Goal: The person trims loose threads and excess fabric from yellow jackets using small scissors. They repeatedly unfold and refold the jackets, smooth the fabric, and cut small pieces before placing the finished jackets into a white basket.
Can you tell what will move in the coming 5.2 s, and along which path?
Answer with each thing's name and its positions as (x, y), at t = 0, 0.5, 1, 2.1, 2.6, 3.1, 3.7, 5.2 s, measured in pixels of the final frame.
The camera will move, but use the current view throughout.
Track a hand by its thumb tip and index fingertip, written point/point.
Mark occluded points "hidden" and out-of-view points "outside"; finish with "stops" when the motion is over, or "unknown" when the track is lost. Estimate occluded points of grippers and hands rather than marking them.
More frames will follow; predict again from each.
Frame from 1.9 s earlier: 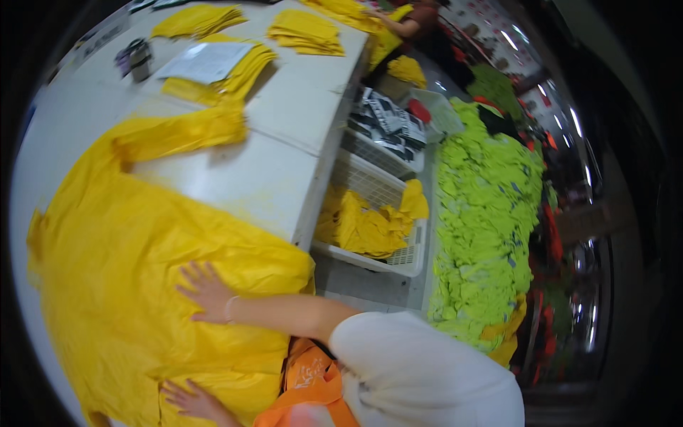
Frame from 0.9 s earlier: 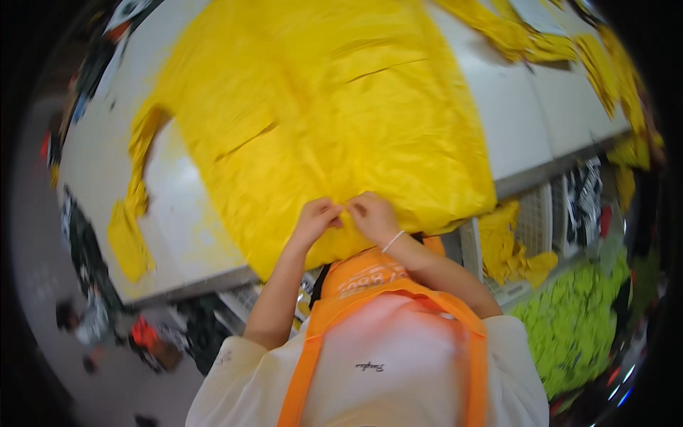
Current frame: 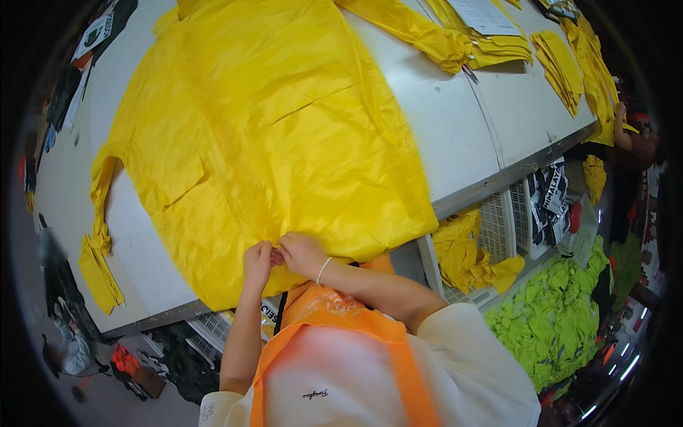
yellow long-sleeved jacket: (245, 139) (248, 136) (237, 153) (193, 162) (191, 162) (212, 154) (216, 157) (196, 168)
small thread scissors: (470, 74) (470, 71) (483, 132) (155, 232) (151, 228) (194, 217) (195, 160) (204, 198)
left hand: (268, 240)/(277, 253) (271, 244)/(278, 258) (287, 252)/(288, 260) (174, 221)/(171, 220) (172, 221)/(170, 220) (192, 304)/(190, 310) (186, 220)/(178, 208) (114, 229)/(97, 234)
right hand: (281, 250)/(283, 247) (468, 77)/(468, 70) (486, 132)/(486, 131) (184, 223)/(183, 215) (182, 220)/(181, 215) (226, 207)/(218, 195) (220, 162)/(229, 163) (227, 187)/(231, 178)

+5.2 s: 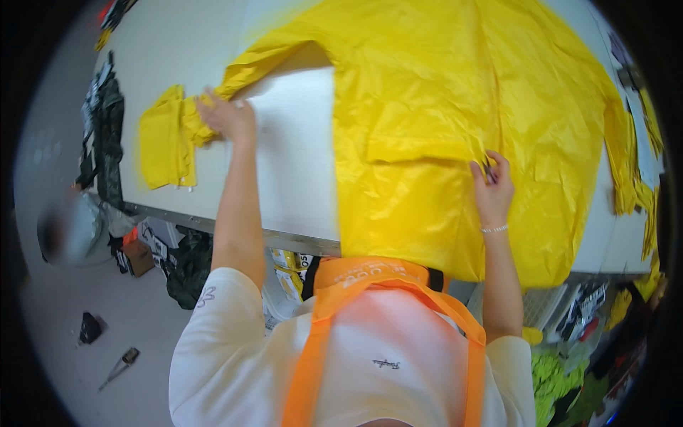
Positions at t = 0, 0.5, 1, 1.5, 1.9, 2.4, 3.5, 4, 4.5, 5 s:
yellow long-sleeved jacket: (470, 123) (454, 120) (467, 176) (456, 209) (450, 217) (445, 236) (426, 261) (423, 269) (427, 254) (427, 252)
small thread scissors: (489, 170) (414, 148) (403, 189) (390, 231) (409, 226) (369, 241) (380, 267) (358, 267) (352, 290) (375, 249)
left hand: (247, 96)/(216, 90) (257, 151)/(243, 157) (351, 237)/(351, 199) (351, 242)/(339, 227) (330, 227)/(343, 223) (337, 232)/(349, 229) (321, 255)/(310, 263) (320, 262)/(314, 275) (310, 236)/(297, 238) (310, 246)/(318, 236)
right hand: (478, 162)/(483, 157) (393, 149)/(390, 130) (423, 211)/(414, 191) (378, 230)/(374, 219) (387, 223)/(392, 206) (370, 250)/(376, 237) (372, 278)/(379, 265) (360, 275)/(367, 264) (346, 288)/(340, 277) (357, 251)/(360, 242)

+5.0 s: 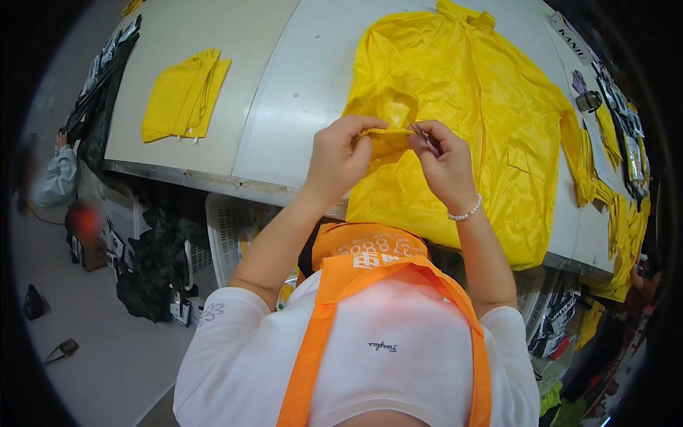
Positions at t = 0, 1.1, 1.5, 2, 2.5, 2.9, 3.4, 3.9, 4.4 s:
yellow long-sleeved jacket: (465, 130) (469, 130) (468, 128) (470, 128) (471, 130) (470, 129) (486, 135) (506, 152) (502, 154)
small thread scissors: (424, 138) (424, 149) (436, 147) (431, 143) (426, 142) (440, 137) (435, 152) (433, 125) hidden
left hand: (365, 139)/(378, 126) (394, 136)/(392, 147) (393, 125)/(394, 138) (398, 125)/(398, 137) (401, 128)/(400, 139) (397, 127)/(400, 136) (377, 170)/(374, 136) (397, 182)/(396, 145) (379, 171)/(379, 160)
right hand: (409, 140)/(411, 136) (428, 143)/(423, 131) (429, 154)/(441, 140) (427, 150)/(437, 141) (425, 151)/(436, 143) (429, 144)/(440, 134) (403, 157)/(412, 136) (419, 126)/(432, 128) (456, 117)/(470, 118)

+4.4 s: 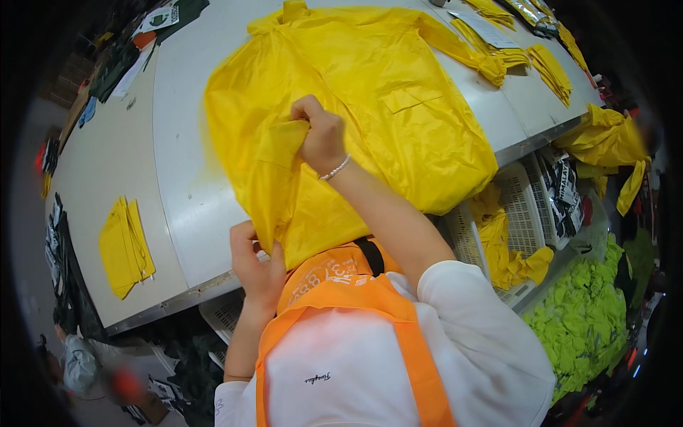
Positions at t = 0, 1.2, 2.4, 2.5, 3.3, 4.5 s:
yellow long-sleeved jacket: (344, 123) (351, 113) (399, 71) (406, 64) (431, 68) (462, 64)
small thread scissors: hidden (428, 100) (500, 73) (499, 72) (489, 73) (510, 55)
left hand: (253, 226)/(243, 220) (423, 161)/(400, 140) (482, 76)/(471, 57) (485, 71)/(473, 48) (466, 75)/(456, 63) (498, 85)/(493, 56)
right hand: (276, 134)/(287, 123) (432, 94)/(425, 89) (489, 73)/(488, 69) (486, 72)/(485, 65) (484, 78)/(476, 65) (503, 55)/(496, 56)

